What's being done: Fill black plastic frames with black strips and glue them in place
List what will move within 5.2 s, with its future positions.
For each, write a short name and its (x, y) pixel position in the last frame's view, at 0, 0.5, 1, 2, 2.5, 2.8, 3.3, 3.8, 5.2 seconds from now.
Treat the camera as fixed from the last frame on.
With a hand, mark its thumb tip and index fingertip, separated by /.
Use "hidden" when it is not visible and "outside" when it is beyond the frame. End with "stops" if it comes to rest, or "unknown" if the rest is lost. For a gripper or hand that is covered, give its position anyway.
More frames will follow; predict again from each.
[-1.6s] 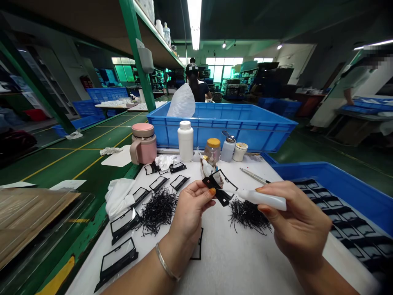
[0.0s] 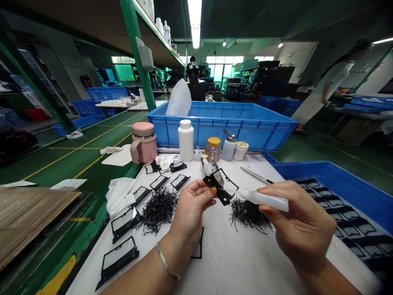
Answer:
black plastic frame: (220, 186) (220, 186) (214, 180) (184, 162) (182, 161) (186, 163) (204, 173) (221, 186) (208, 177)
small white glue bottle: (266, 199) (267, 200) (268, 190) (270, 179) (266, 181) (262, 182) hidden hidden hidden
thin metal rod: hidden hidden hidden hidden hidden (206, 160) (250, 169) (241, 169) (253, 163)
left hand: (218, 188)/(214, 186) (218, 187)/(214, 185) (211, 183)/(207, 181) (180, 168)/(176, 165) (179, 167)/(175, 165) (183, 168)/(178, 166) (200, 177)/(194, 174) (218, 188)/(212, 185) (205, 179)/(199, 175)

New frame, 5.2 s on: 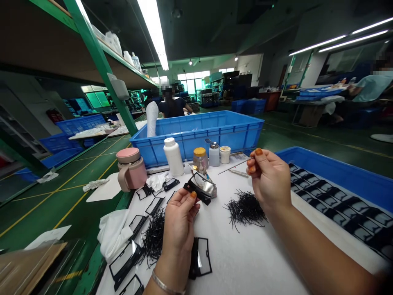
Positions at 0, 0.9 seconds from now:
black plastic frame: (200, 188) (191, 184)
thin metal rod: (234, 166) (206, 166)
left hand: (197, 191)/(191, 189) (187, 190)/(188, 186)
right hand: (254, 149)/(250, 155) (213, 167)/(212, 169)

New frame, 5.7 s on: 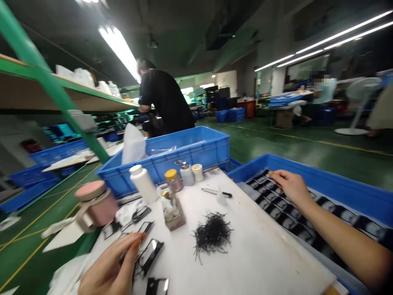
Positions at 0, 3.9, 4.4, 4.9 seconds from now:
left hand: (139, 243)/(134, 240) (97, 210)/(102, 208) (131, 210)/(128, 206) (119, 207)/(115, 206)
right hand: (268, 172)/(271, 180) (233, 180)/(238, 164) unknown

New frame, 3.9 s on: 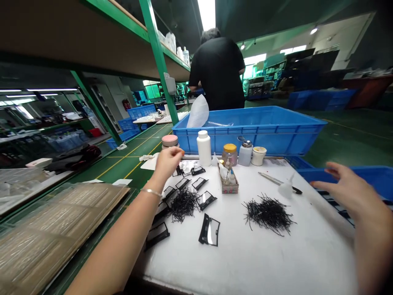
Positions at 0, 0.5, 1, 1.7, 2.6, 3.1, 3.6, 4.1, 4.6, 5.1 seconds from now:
small white glue bottle: (286, 189) (287, 186) (288, 182) (303, 171) (287, 194) (256, 197) (251, 201) stops
small white wiping cloth: (187, 166) (192, 164) (186, 165) (174, 161) (246, 212) (229, 193) (232, 196) (229, 196) (221, 194) (224, 194)
left hand: (181, 153)/(182, 153) (191, 164)/(189, 161) (184, 159)/(181, 157) (175, 139)/(175, 145) (244, 215)/(235, 211) (227, 180)/(232, 182) (239, 194)/(241, 189) (231, 185)/(229, 181) (224, 180)/(223, 181) (223, 180)/(222, 177)

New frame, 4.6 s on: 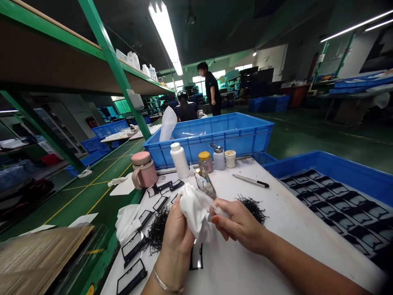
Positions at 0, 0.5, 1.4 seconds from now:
small white glue bottle: (221, 212) (220, 212) (242, 181)
right hand: (210, 217)/(216, 223) (211, 215)/(216, 222) (236, 181)/(235, 179)

